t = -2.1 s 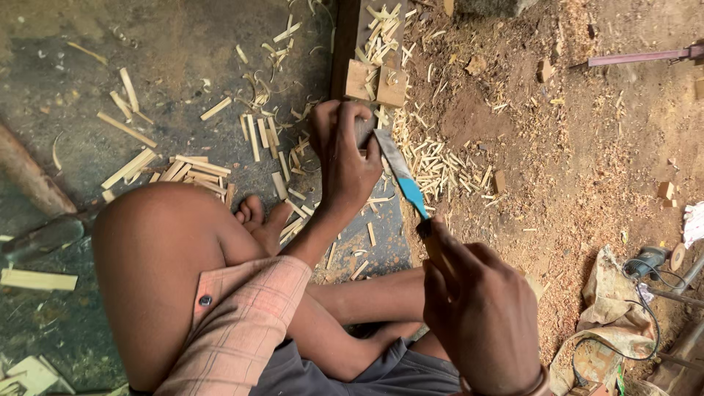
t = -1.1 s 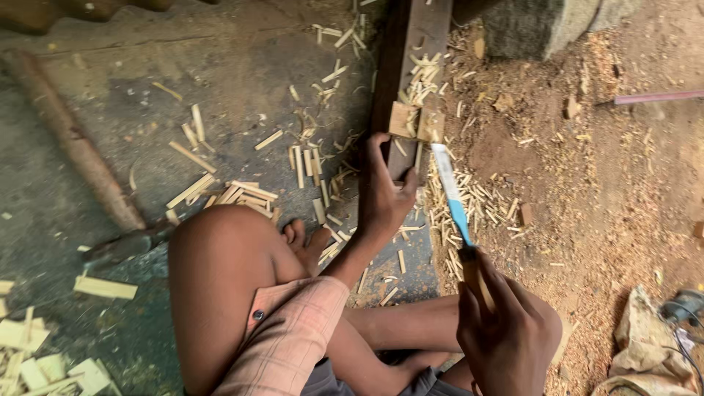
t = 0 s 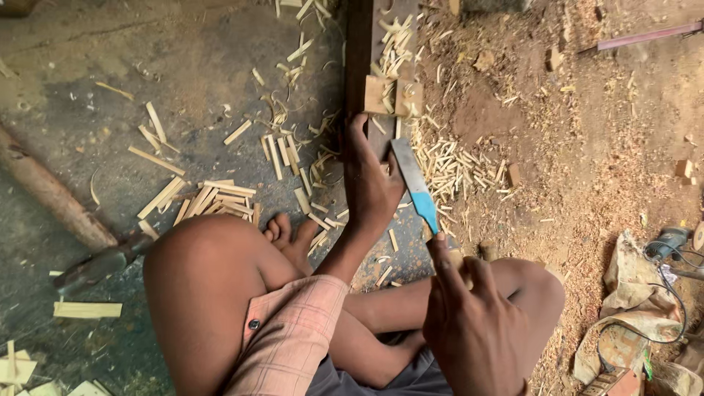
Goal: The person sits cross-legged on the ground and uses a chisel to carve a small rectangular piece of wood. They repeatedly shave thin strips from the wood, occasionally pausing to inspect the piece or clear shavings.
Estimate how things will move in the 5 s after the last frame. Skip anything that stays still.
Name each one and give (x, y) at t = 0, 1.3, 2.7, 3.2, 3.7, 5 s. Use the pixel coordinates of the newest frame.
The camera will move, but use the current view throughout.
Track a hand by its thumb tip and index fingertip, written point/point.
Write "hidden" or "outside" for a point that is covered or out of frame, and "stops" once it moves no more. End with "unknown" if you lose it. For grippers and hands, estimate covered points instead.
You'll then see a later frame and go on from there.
blue chisel with wooden handle: (426, 209) (413, 227) (420, 213) (415, 203) (429, 223) (432, 217)
left hand: (392, 150)/(365, 111) (391, 151)/(356, 116) (387, 153)/(358, 119) (391, 152)/(365, 121) (389, 157)/(365, 125) (382, 160)/(358, 122)
right hand: (437, 284)/(437, 233) (418, 289)/(426, 256) (420, 266)/(436, 232) (406, 251)/(429, 217) (437, 293)/(455, 257) (445, 285)/(455, 246)

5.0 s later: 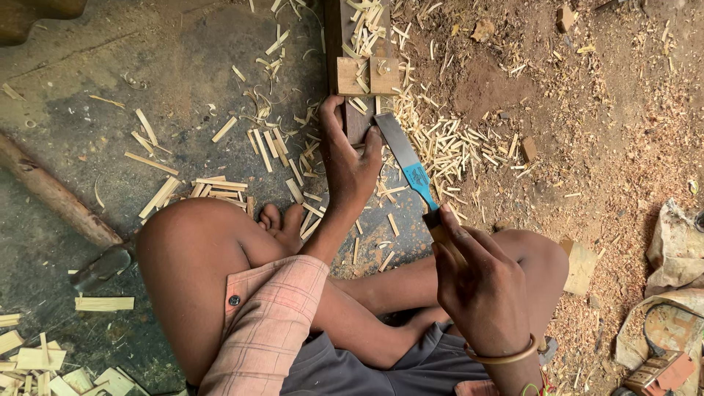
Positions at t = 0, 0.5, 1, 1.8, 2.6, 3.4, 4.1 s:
blue chisel with wooden handle: (419, 181) (418, 188) (406, 184) (423, 179) (415, 197) (408, 187) (395, 166)
left hand: (371, 131)/(343, 95) (373, 126)/(344, 90) (374, 126)/(343, 90) (369, 123)/(342, 89) (369, 115)/(333, 90) stops
right hand: (437, 249)/(444, 209) (431, 254)/(438, 214) (409, 247)/(421, 212) (426, 238)/(448, 209) (423, 254)/(440, 226) (414, 247)/(429, 220) (394, 221)/(411, 188)

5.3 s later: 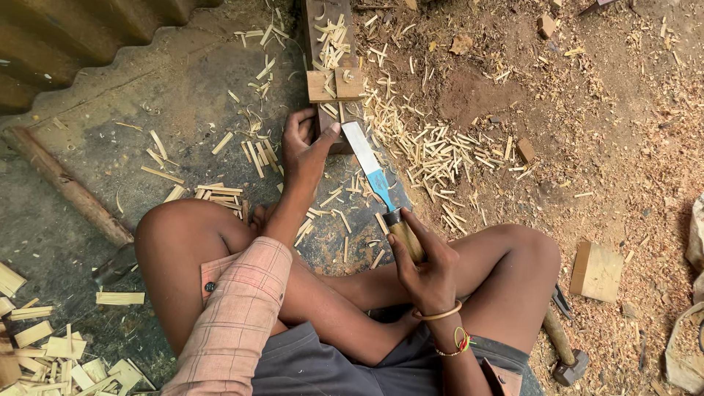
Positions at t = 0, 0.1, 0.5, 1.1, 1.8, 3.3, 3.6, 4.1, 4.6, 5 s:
blue chisel with wooden handle: (380, 186) (381, 184) (375, 181) (370, 172) (367, 172) (387, 196) (388, 211) (408, 204) (400, 208) (399, 221)
small pale wooden peg: (341, 112) (341, 112) (340, 113) (337, 109) (339, 110) (333, 111) (328, 102) (364, 123) (416, 207) (440, 250)
left hand: (337, 126)/(317, 111) (339, 132)/(318, 110) (338, 129)/(315, 110) (336, 127)/(313, 107) (334, 128)/(312, 108) (328, 121)/(301, 100) (333, 118)/(317, 120) (351, 126)/(356, 117) (410, 201)/(415, 194) (428, 232)/(437, 229)
right hand: (392, 237)/(405, 209) (393, 236)/(406, 208) (387, 234)/(395, 205) (385, 225)/(389, 191) (382, 224)/(393, 192) (392, 252)/(410, 221) (398, 262)/(411, 235) (411, 251)/(422, 228) (401, 244)/(416, 221) (401, 245)/(414, 221)

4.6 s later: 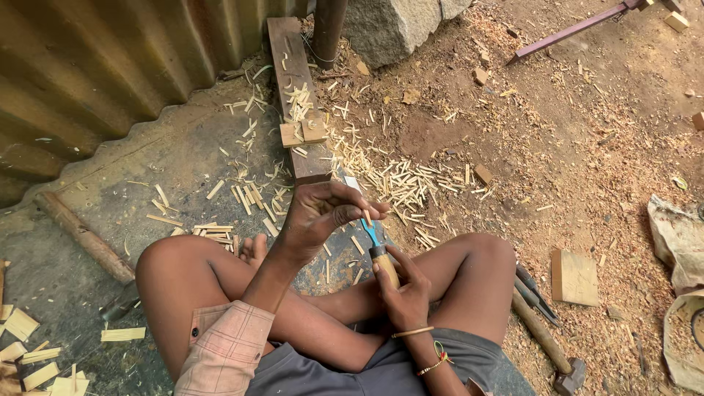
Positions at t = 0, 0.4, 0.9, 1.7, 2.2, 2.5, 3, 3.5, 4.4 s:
blue chisel with wooden handle: (372, 232) (372, 244) (367, 231) (356, 231) (363, 228) (364, 228) (365, 225) (349, 215) (344, 217)
small pale wooden peg: (366, 216) (388, 248) (400, 259) (373, 194) hidden hidden hidden hidden hidden
thin rectangular wood strip: hidden hidden hidden hidden hidden hidden hidden (258, 167) (317, 199)
left hand: (360, 211)/(364, 205) (376, 234)/(383, 230) (388, 239)/(395, 237) (374, 203)/(376, 195) (239, 193)/(251, 177) (194, 205)/(205, 198) (205, 195)/(208, 193) (252, 182)/(254, 163) (312, 209)/(309, 194)
right hand: (377, 265)/(388, 242) (376, 265)/(387, 243) (373, 262)/(381, 253) (367, 262)/(377, 244) (378, 265)/(381, 247) (383, 270)/(383, 249) (379, 266)/(382, 247) (363, 257)/(369, 239) (357, 255)/(364, 237)

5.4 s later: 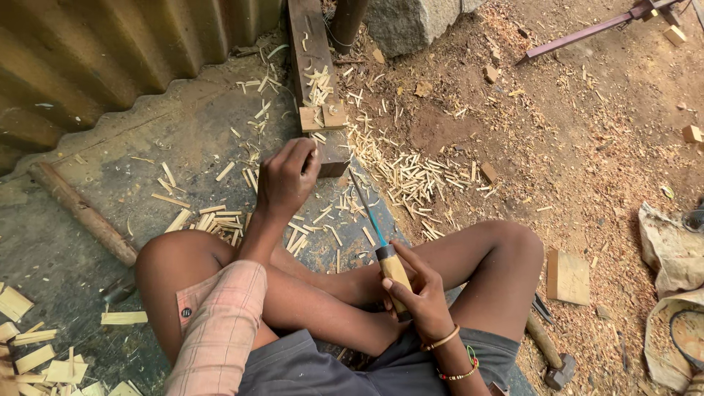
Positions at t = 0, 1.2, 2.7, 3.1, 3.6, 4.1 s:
blue chisel with wooden handle: (376, 228) (363, 188) (361, 186) (356, 187) (332, 188) (388, 181)
thin rectangular wood strip: hidden (285, 144) (257, 119) (289, 140) (203, 111) (312, 139)
left hand: (314, 157)/(312, 151) (275, 154)/(269, 158) (249, 133)/(246, 132) (293, 148)/(286, 148) (202, 123)/(195, 124) (313, 163)/(310, 160)
right hand: (385, 284)/(393, 242) (369, 236)/(382, 206) (370, 233)/(381, 203) (361, 236)/(374, 207) (357, 233)/(360, 205) (392, 228)/(408, 206)

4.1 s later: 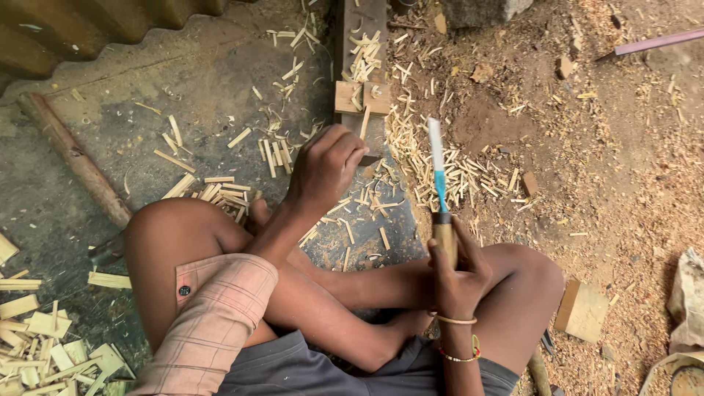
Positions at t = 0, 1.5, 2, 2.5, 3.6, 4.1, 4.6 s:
blue chisel with wooden handle: (440, 185) (404, 194) (398, 203) (403, 205) (385, 210) (381, 205) (381, 192)
thin rectangular wood strip: (365, 122) (378, 128) (381, 126) (380, 124) (376, 127) (376, 124) (375, 120)
right hand: (434, 241)/(457, 219) (410, 252)/(426, 223) (405, 267)/(419, 235) (413, 272)/(424, 233) (382, 271)/(400, 227) (378, 262)/(395, 224) (378, 245)/(395, 210)

